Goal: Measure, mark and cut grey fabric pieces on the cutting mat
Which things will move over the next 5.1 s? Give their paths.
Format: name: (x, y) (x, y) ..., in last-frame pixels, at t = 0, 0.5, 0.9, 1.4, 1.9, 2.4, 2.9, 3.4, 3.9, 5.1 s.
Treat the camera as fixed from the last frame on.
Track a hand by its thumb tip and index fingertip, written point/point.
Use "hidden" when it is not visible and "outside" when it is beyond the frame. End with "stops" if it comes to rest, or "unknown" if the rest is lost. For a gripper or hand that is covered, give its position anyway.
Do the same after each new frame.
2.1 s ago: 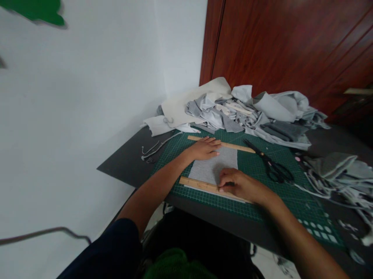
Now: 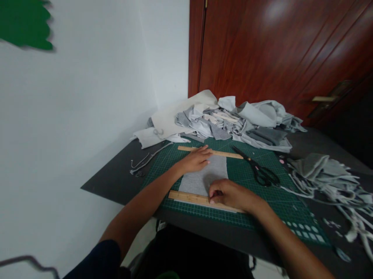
left hand: (209, 162)/(214, 155) (216, 177)/(215, 156) (217, 177)/(216, 156) (214, 176)/(215, 157) (214, 177)/(215, 157) (214, 177)/(215, 157) (213, 178)/(214, 157) (210, 158)/(208, 146) (193, 137)/(194, 144) unknown

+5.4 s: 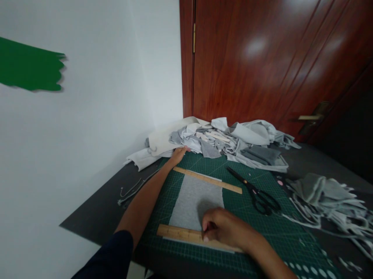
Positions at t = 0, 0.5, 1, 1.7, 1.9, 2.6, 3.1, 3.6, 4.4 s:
left hand: (187, 145)/(191, 151) (185, 144)/(192, 151) (185, 162)/(186, 160) (211, 203)/(217, 190) (213, 203)/(216, 186) (215, 204)/(216, 182) (215, 206)/(214, 182) (215, 204)/(214, 182) (215, 202)/(212, 182)

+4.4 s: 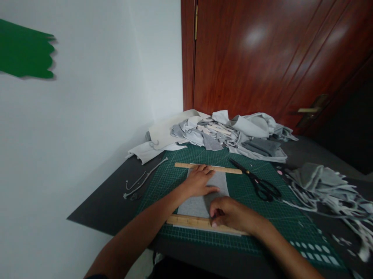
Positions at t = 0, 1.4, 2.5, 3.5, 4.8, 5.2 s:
right hand: (213, 227)/(212, 223) (213, 226)/(212, 222) (279, 171)/(275, 168) (280, 165)/(284, 166) (210, 233)/(214, 226) (211, 233)/(213, 224)

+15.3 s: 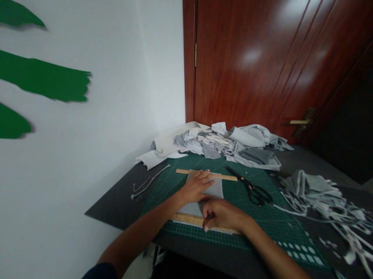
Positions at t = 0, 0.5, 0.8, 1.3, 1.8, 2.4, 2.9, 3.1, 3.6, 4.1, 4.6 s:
wide wooden ruler: (206, 222) (206, 224) (209, 228) (210, 226) (210, 226) (210, 225) (210, 225) (211, 225) stops
left hand: (210, 198)/(215, 182) (207, 202)/(207, 191) (212, 231)/(209, 218) (219, 270)/(200, 231) (219, 273)/(199, 231) (220, 275)/(201, 231) (219, 274)/(200, 231) (220, 274)/(200, 230) (220, 276)/(200, 231) (220, 272)/(200, 232) (220, 273)/(201, 232)
right hand: (204, 234)/(206, 222) (205, 233)/(206, 224) (207, 228)/(208, 226) (208, 230)/(211, 226) (209, 229)/(212, 226) (208, 227)/(211, 225) (208, 225)/(213, 226) (210, 225)/(215, 226) stops

